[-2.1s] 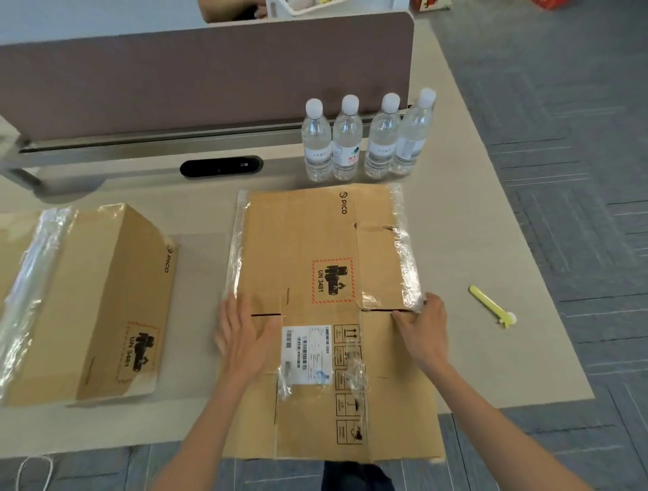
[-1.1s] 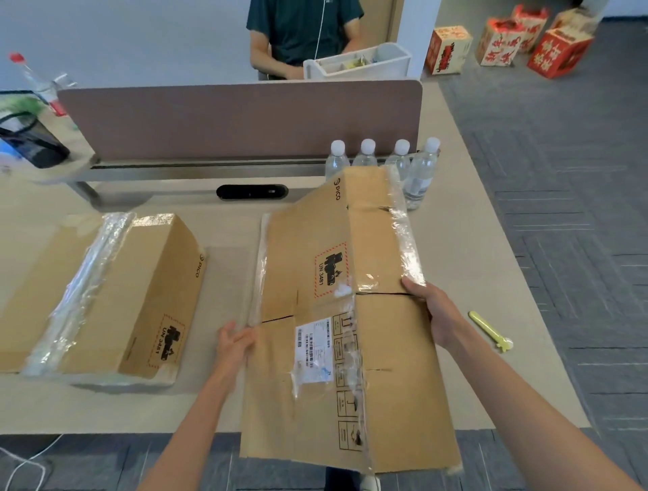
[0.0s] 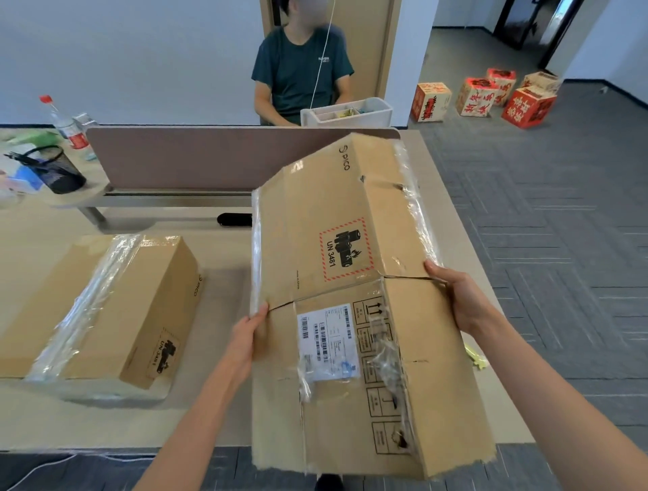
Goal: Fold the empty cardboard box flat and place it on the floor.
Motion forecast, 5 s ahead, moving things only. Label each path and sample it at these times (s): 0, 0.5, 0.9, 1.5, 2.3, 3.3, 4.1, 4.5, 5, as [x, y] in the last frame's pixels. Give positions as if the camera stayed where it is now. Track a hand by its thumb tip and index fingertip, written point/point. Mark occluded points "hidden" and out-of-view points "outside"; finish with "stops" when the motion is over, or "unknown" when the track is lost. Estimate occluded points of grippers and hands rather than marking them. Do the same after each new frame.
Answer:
flattened cardboard box: [354, 296] [341, 348] [340, 353] [338, 354] [343, 358] [369, 402] hidden hidden hidden
left hand: [270, 301]/[277, 311] [266, 331]/[251, 338] [274, 355]/[263, 330] [274, 357]/[266, 334] [272, 354]/[256, 339] [294, 354]/[289, 367] outside unknown
right hand: [424, 264]/[411, 274] [409, 324]/[412, 335] [393, 359]/[418, 335] [391, 358]/[416, 337] [424, 368]/[439, 361] [471, 396]/[470, 403] unknown

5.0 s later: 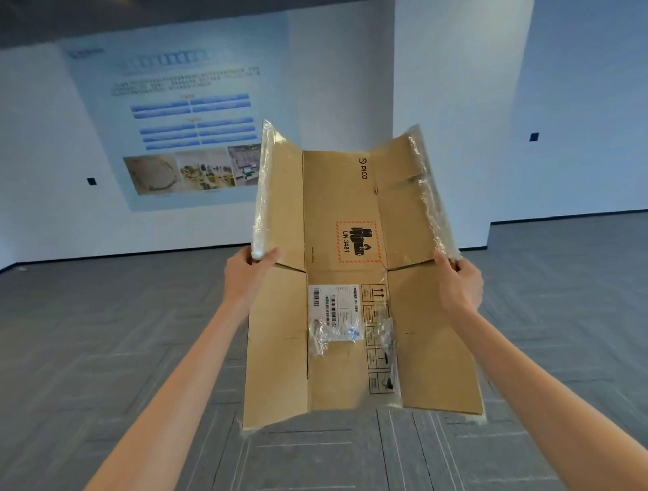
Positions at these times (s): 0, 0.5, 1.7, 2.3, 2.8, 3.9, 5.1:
flattened cardboard box: [347, 275] [363, 208] [322, 202] [319, 227] [328, 262] [333, 276] [332, 277]
left hand: [279, 250]/[272, 261] [325, 205]/[323, 200] [302, 206]/[301, 203] [302, 226]/[303, 225] [311, 263]/[308, 261] [324, 277]/[321, 274] [318, 282]/[314, 280]
right hand: [441, 252]/[442, 274] [413, 194]/[418, 207] [343, 194]/[344, 198] [338, 224]/[339, 227] [344, 257]/[344, 260] [342, 274]/[344, 270] [344, 281]/[350, 278]

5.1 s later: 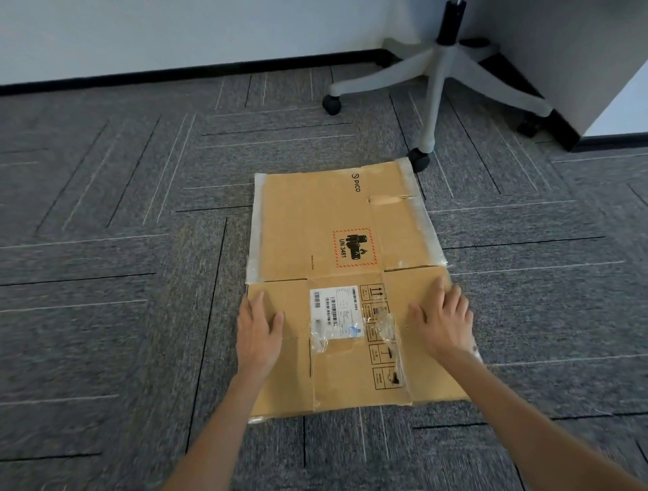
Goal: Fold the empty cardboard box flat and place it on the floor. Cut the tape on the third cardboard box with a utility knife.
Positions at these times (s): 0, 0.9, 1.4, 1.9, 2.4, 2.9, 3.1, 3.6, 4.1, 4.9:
flattened cardboard box: [349, 278] [319, 288] [319, 288] [319, 288] hidden hidden hidden hidden hidden hidden

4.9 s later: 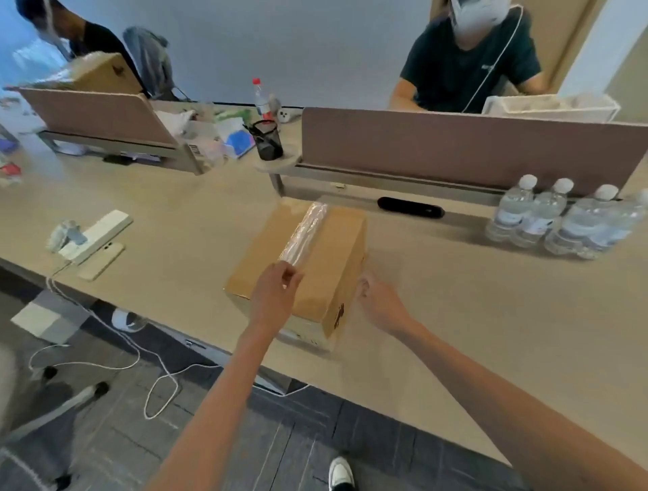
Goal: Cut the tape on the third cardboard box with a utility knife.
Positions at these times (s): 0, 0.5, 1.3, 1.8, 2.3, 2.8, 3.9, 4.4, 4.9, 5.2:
taped cardboard box: [302, 265] [299, 268] [433, 301] [562, 346] [563, 345] [567, 346] [574, 346] [567, 345] [563, 329] [558, 327]
yellow utility knife: outside outside outside outside outside outside [629, 279] [600, 275] [593, 273] [590, 272]
left hand: [300, 275]/[298, 281] [279, 246]/[272, 230] [410, 286]/[394, 259] [541, 332]/[514, 298] [543, 328]/[518, 297] [546, 327]/[518, 296] [529, 261]/[527, 248] [542, 252]/[533, 260] stops
right hand: [363, 294]/[357, 287] [336, 262]/[354, 245] [491, 301]/[503, 284] outside outside outside [624, 281]/[619, 277] [594, 273]/[582, 272] [592, 272]/[595, 292] [600, 269]/[597, 267]

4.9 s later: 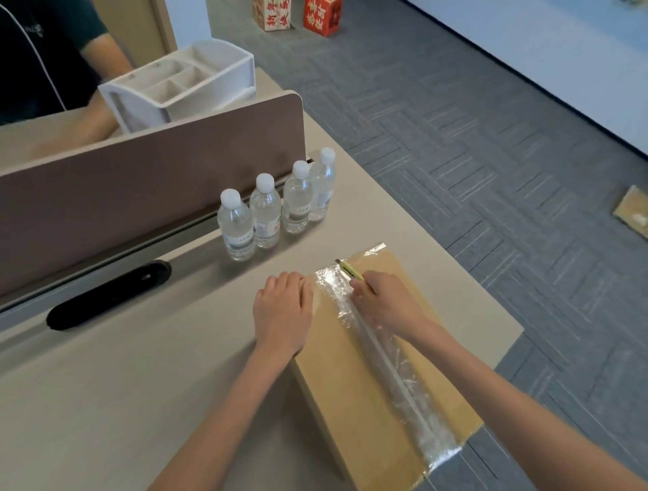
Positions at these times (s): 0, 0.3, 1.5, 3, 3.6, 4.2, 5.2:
taped cardboard box: [380, 364] [375, 366] [373, 368] [383, 381] [391, 391] [391, 393] [400, 397]
yellow utility knife: [353, 274] [352, 276] [341, 275] [410, 391] [454, 453] [468, 483] [513, 474]
left hand: [304, 280]/[301, 289] [303, 282]/[301, 289] [300, 282]/[297, 290] [339, 330]/[338, 294] [409, 402]/[407, 353] [402, 399]/[407, 354] outside/[447, 462]
right hand: [354, 278]/[369, 297] [359, 275]/[354, 270] [352, 276]/[341, 260] [423, 403]/[410, 380] [474, 472]/[454, 438] outside/[469, 468] [517, 482]/[517, 458]

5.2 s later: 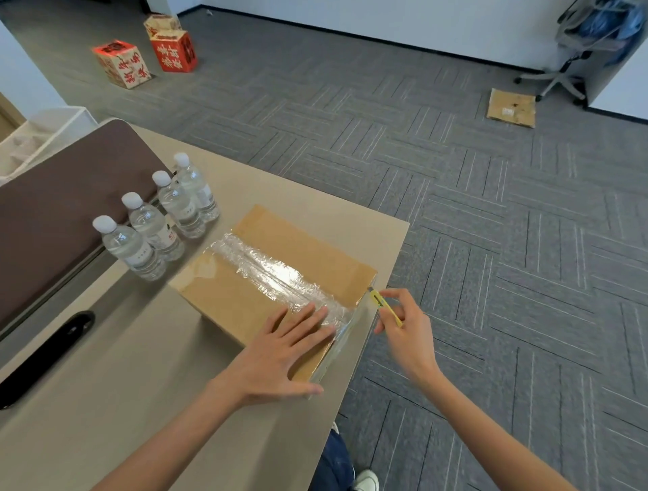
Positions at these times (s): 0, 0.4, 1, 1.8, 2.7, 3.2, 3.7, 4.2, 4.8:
taped cardboard box: [273, 292] [277, 280] [278, 269] [277, 267] [278, 268] [276, 267] [276, 272] [272, 268] [284, 276]
yellow utility knife: [386, 308] [381, 304] [379, 284] [374, 289] [366, 293] [357, 310] [372, 321] [326, 239] [241, 199]
left hand: [324, 385]/[332, 321] [331, 354]/[339, 302] [342, 335]/[340, 286] [328, 306]/[340, 285] [321, 295]/[330, 273] [320, 294]/[330, 273] [323, 296]/[330, 274] [287, 255]/[286, 257] [247, 243]/[204, 240]
right hand: [385, 310]/[378, 294] [383, 307]/[375, 291] [382, 285]/[377, 276] [380, 290]/[373, 283] [374, 301]/[367, 291] [363, 315]/[356, 308] [382, 329]/[370, 319] [338, 245]/[329, 236] [247, 199]/[246, 201]

